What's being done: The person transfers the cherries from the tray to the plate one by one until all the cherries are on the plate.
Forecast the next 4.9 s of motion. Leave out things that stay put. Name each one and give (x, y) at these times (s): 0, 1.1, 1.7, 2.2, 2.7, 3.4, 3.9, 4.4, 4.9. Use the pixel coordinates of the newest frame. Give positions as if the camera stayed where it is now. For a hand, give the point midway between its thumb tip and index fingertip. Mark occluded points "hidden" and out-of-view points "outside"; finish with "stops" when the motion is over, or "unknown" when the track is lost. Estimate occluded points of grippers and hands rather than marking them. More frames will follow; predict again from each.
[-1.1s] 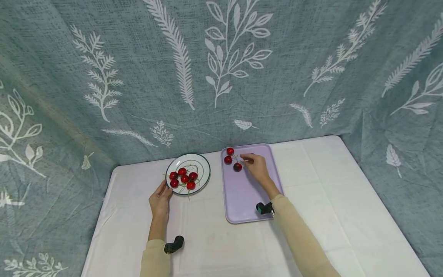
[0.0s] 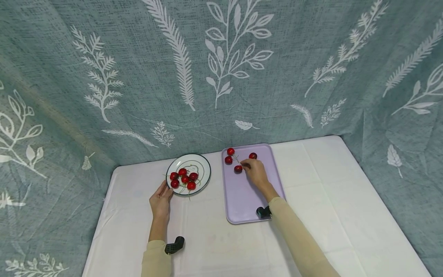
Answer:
red cherry: (238, 169) (238, 163) (237, 161) (233, 158) (219, 159) (203, 169) (195, 170) (193, 171) (191, 172)
right hand: (233, 164) (235, 161) (232, 164) (228, 161) (215, 163) (202, 167) (193, 170) (192, 170) (189, 171)

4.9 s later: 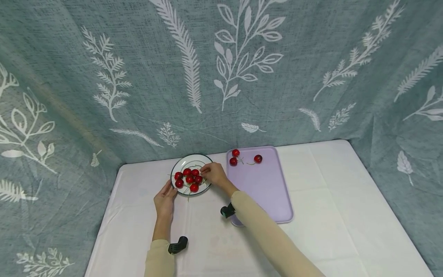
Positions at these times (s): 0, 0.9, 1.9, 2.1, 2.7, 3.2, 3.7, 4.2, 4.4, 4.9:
red cherry: (233, 162) (233, 162) (233, 162) (233, 162) (233, 162) (234, 163) (233, 161) (229, 161) (227, 160) (215, 165)
right hand: (194, 172) (201, 169) (228, 158) (230, 158) (233, 159) (232, 157) (232, 156) (229, 157) (227, 156) (215, 162)

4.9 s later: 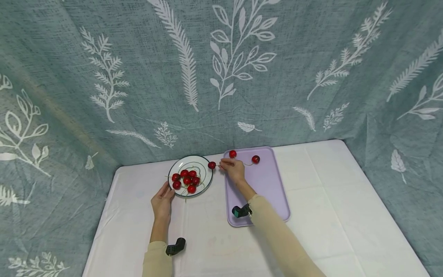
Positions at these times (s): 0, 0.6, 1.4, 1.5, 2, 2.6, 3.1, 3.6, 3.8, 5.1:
red cherry: (212, 165) (201, 170) (195, 168) (195, 168) (193, 167) (191, 170) stops
right hand: (212, 161) (200, 165) (195, 169) (194, 169) (194, 169) (196, 170) (206, 163) (220, 159) (224, 157) (231, 158)

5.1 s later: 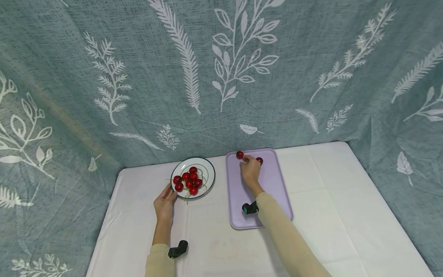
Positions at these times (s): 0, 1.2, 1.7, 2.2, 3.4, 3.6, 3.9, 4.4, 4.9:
red cherry: (240, 155) (233, 163) (230, 170) (228, 167) (202, 173) stops
right hand: (233, 159) (230, 164) (226, 174) (221, 173) (199, 172) (197, 171) (198, 173) (200, 178) (199, 174)

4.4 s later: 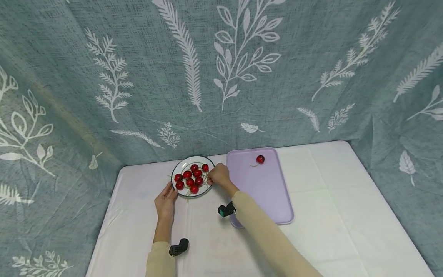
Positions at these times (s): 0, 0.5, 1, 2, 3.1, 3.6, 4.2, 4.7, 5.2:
red cherry: (260, 159) (260, 159) (260, 159) (260, 159) (260, 159) (264, 158) (260, 155) (248, 158) (226, 163)
right hand: (201, 176) (200, 172) (208, 165) (246, 163) (250, 167) (250, 163) (249, 160) (239, 165) (220, 169)

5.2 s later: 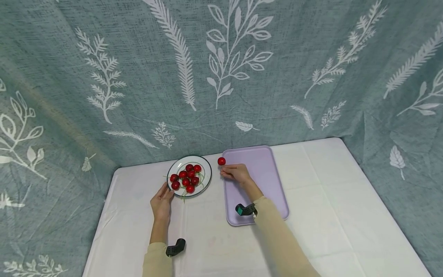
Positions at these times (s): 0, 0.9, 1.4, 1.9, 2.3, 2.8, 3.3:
red cherry: (221, 161) (206, 163) stops
right hand: (215, 167) (199, 168) (197, 170) (196, 169) (202, 166) (211, 163) (227, 161)

